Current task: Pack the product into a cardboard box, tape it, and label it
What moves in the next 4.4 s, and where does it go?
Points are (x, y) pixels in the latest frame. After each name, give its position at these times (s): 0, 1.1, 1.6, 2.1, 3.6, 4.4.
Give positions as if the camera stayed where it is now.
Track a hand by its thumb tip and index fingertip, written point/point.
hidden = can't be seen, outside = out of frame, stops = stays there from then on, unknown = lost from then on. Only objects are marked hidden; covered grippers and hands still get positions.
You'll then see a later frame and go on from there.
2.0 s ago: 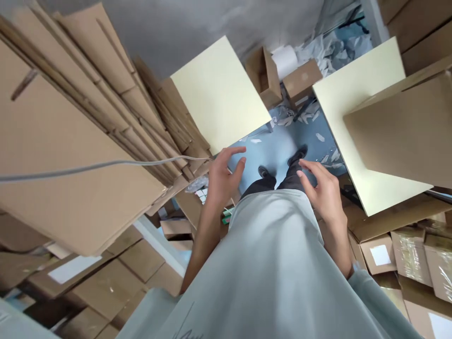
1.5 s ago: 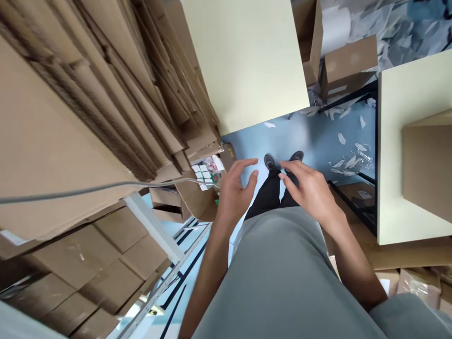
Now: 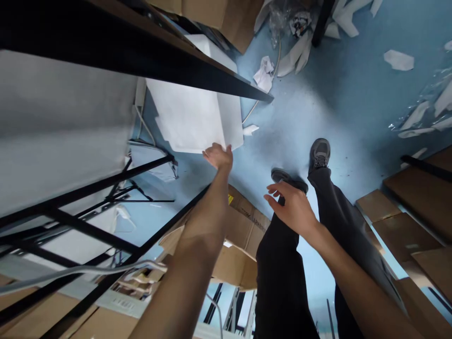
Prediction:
white foam box: (194, 104) (358, 303) hidden hidden hidden hidden
left hand: (229, 146)/(226, 148) outside unknown
right hand: (268, 196)/(265, 192) outside unknown

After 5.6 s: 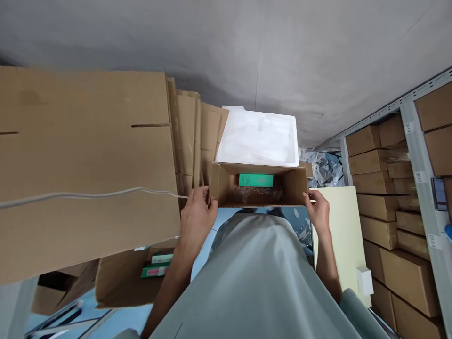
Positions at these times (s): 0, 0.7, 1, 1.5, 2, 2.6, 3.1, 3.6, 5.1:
long cardboard box: (259, 186) (268, 187) (267, 185) (266, 185) (266, 185) (265, 185) (263, 188) (265, 190) (286, 215)
white foam padding sheet: hidden hidden (264, 134) (273, 186) (272, 181) hidden hidden hidden hidden
white foam padding sheet: hidden hidden hidden hidden (273, 142) (267, 181) (341, 260) stops
crumpled white foam padding sheet: hidden hidden hidden hidden hidden hidden (243, 139) (279, 154) (260, 204)
left hand: (214, 197)/(211, 189) (236, 166)/(238, 156) (236, 165)/(238, 156) (236, 166)/(240, 156) (237, 166)/(241, 156) (236, 167)/(239, 158) (237, 167)/(239, 160) (237, 170)/(239, 161) (244, 202)/(244, 193)
right hand: (304, 191)/(305, 194) (252, 147)/(254, 132) (260, 134)/(260, 138) (274, 188)/(270, 179) (272, 145)/(271, 142) (270, 190)/(266, 188) (242, 148)/(239, 135) (282, 165)/(279, 161) (334, 234)/(331, 244)

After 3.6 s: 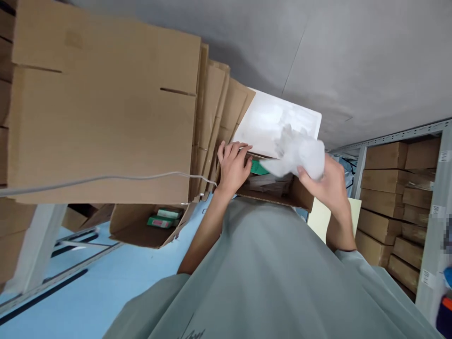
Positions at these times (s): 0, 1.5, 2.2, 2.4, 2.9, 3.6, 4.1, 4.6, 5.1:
long cardboard box: (272, 185) (292, 219) (365, 308) (370, 308) (379, 287) (377, 279) (375, 275) (373, 275) (365, 266)
crumpled white foam padding sheet: (297, 155) (260, 192) (260, 192) (260, 192) (260, 192) (260, 192) (260, 192) hidden hidden
left hand: (250, 158)/(254, 150) (250, 192)/(251, 182) (348, 254)/(351, 246) (354, 253)/(357, 245) (367, 243)/(370, 236) (355, 246)/(355, 236) (350, 260)/(351, 247) (362, 247)/(367, 236) (363, 246)/(370, 230)
right hand: (297, 168)/(295, 162) (327, 246)/(321, 254) outside/(350, 335) outside/(353, 335) (376, 327)/(358, 320) (391, 303)/(381, 308) (392, 307)/(377, 296) (374, 300)/(363, 290) (362, 281)/(364, 286)

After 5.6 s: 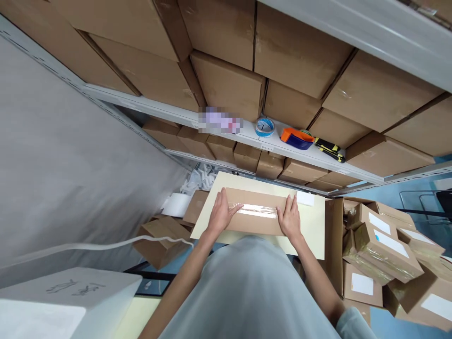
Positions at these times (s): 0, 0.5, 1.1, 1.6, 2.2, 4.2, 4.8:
orange and blue tape dispenser: (297, 138) (296, 139) (294, 148) (275, 218) (275, 227) (261, 205) (257, 207)
left hand: (242, 203)/(225, 188) (264, 192)/(250, 172) (260, 206)/(248, 184) (240, 232)/(240, 218) (240, 238)/(241, 236) (197, 210)/(194, 212) (199, 210)/(196, 211)
right hand: (279, 207)/(289, 196) (291, 148)/(300, 140) (291, 161)/(298, 154) (273, 231)/(276, 230) (273, 238)/(270, 239) (251, 218)/(266, 218) (249, 221)/(262, 219)

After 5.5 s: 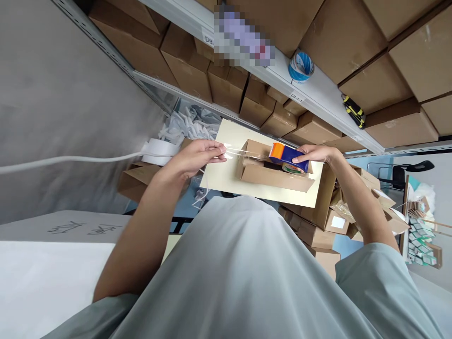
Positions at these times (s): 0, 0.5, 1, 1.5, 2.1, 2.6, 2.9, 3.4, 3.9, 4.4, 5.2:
orange and blue tape dispenser: (290, 157) (289, 158) (290, 157) (288, 158) (299, 152) (294, 156) (291, 158) (285, 163) (283, 167) (286, 167) (335, 178)
left hand: (232, 150)/(226, 152) (233, 152)/(225, 156) (231, 152)/(223, 156) (234, 153)/(228, 157) (239, 150)/(236, 155) (238, 147)/(236, 151) (238, 151)/(233, 154) (237, 157)/(231, 158) (240, 159)/(230, 150) (274, 179)/(260, 152) (275, 175)/(257, 150)
right hand: (292, 164)/(296, 168) (292, 159)/(293, 164) (292, 158)/(296, 165) (290, 166)/(294, 168) (303, 157)/(305, 161) (296, 160)/(302, 166) (294, 164)/(298, 169) (287, 172)/(291, 171) (283, 176)/(289, 175) (284, 175)/(290, 176) (342, 185)/(338, 185)

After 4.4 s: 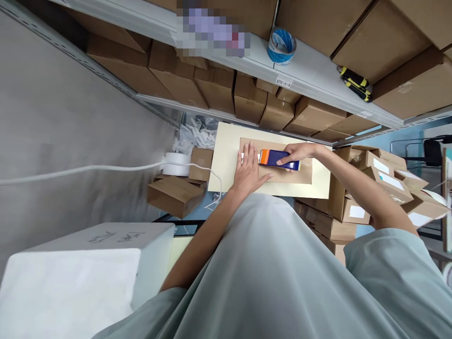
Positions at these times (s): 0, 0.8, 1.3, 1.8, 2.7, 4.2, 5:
long cardboard box: (275, 162) (284, 159) (276, 160) (276, 160) (285, 156) (279, 159) (282, 155)
orange and blue tape dispenser: (280, 159) (341, 162) (344, 161) (324, 169) (323, 72) (316, 66) (316, 66)
left hand: (271, 173)/(254, 147) (273, 169)/(251, 146) (272, 167)/(249, 146) (272, 169)/(253, 147) (324, 118)/(312, 81) (253, 145)/(229, 138) (253, 141)/(234, 133)
right hand: (276, 168)/(286, 169) (348, 170)/(345, 170) (350, 167)/(344, 169) (322, 174)/(328, 177) (321, 83)/(328, 80) (299, 150)/(310, 142) (310, 149)/(317, 145)

